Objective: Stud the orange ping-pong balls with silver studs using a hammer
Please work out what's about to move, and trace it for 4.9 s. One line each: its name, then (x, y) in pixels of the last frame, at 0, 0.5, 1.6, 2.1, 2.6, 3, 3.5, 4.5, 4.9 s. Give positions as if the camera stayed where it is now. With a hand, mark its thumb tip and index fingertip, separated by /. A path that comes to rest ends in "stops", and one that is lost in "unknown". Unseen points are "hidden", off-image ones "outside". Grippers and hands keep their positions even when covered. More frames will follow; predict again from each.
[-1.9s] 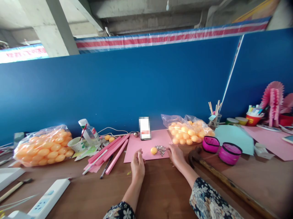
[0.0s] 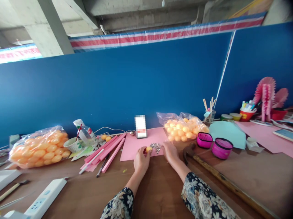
left hand: (150, 150)/(148, 148) (144, 153)/(140, 146) (145, 153)/(143, 147) (144, 153)/(143, 147) (143, 152)/(143, 148) (145, 153)/(143, 148) (145, 154)/(143, 148) (148, 155)/(144, 147) (148, 155)/(144, 148)
right hand: (163, 146)/(161, 147) (163, 146)/(162, 147) (156, 144)/(156, 146) (151, 149)/(151, 148) (151, 149)/(151, 149) (150, 150)/(151, 150) (150, 150)/(150, 151) (148, 153)/(148, 154) (148, 153)/(148, 154)

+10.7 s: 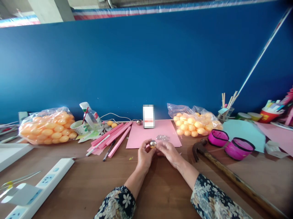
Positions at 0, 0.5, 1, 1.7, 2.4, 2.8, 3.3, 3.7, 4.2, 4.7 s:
left hand: (157, 148)/(151, 140) (156, 149)/(152, 140) (157, 149)/(153, 141) (155, 144)/(152, 140) (152, 143)/(153, 140) (151, 142)/(154, 138) (152, 143)/(154, 139) (151, 142)/(151, 139) (149, 142)/(151, 140) (148, 141)/(151, 138)
right hand: (157, 144)/(156, 147) (157, 145)/(156, 147) (156, 145)/(157, 147) (156, 144)/(157, 147) (154, 148)/(154, 141) (155, 147)/(156, 141) (154, 149)/(155, 142) (172, 138)/(170, 137) (165, 145)/(164, 145) (166, 143)/(163, 143)

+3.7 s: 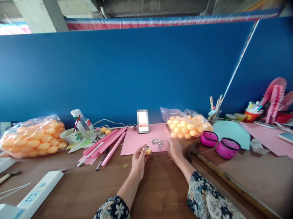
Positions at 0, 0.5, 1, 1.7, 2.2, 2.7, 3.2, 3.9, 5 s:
right hand: (167, 141)/(164, 141) (160, 149)/(159, 149) (161, 147)/(158, 147) (159, 146)/(156, 143) (152, 148)/(153, 149) (152, 149)/(151, 149) (152, 149)/(151, 149) (151, 149)/(150, 151) (150, 149)/(150, 151)

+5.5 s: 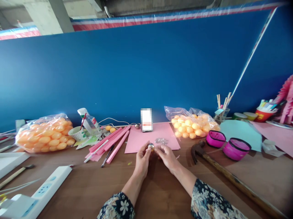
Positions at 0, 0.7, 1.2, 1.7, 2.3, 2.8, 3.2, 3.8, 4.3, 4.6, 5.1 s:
left hand: (151, 147)/(149, 141) (151, 148)/(149, 140) (152, 148)/(149, 140) (153, 148)/(149, 141) (151, 147)/(152, 142) (153, 147)/(152, 143) (150, 145)/(154, 144) (157, 150)/(153, 142) (154, 147)/(151, 142) (157, 150)/(152, 142) (157, 151)/(152, 141)
right hand: (154, 148)/(154, 150) (154, 148)/(154, 151) (155, 148)/(154, 151) (155, 148)/(154, 150) (156, 145)/(157, 148) (156, 146)/(156, 148) (157, 145)/(156, 147) (157, 145)/(156, 147) (172, 141)/(170, 140) (169, 144)/(167, 143) (171, 143)/(169, 143)

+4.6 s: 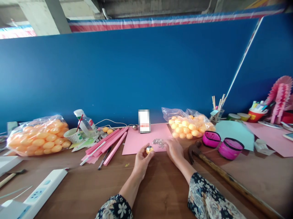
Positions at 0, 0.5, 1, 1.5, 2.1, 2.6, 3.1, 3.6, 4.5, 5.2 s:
left hand: (154, 151)/(149, 143) (154, 151)/(149, 142) (154, 151)/(150, 143) (152, 150)/(148, 142) (148, 148)/(147, 143) stops
right hand: (167, 144)/(164, 144) (168, 144)/(166, 144) (166, 143)/(164, 143) (155, 147)/(154, 147) (155, 147)/(155, 147) (156, 147)/(155, 148) (156, 147)/(154, 148) (156, 147)/(154, 148) (155, 147)/(153, 148) (152, 149)/(152, 151)

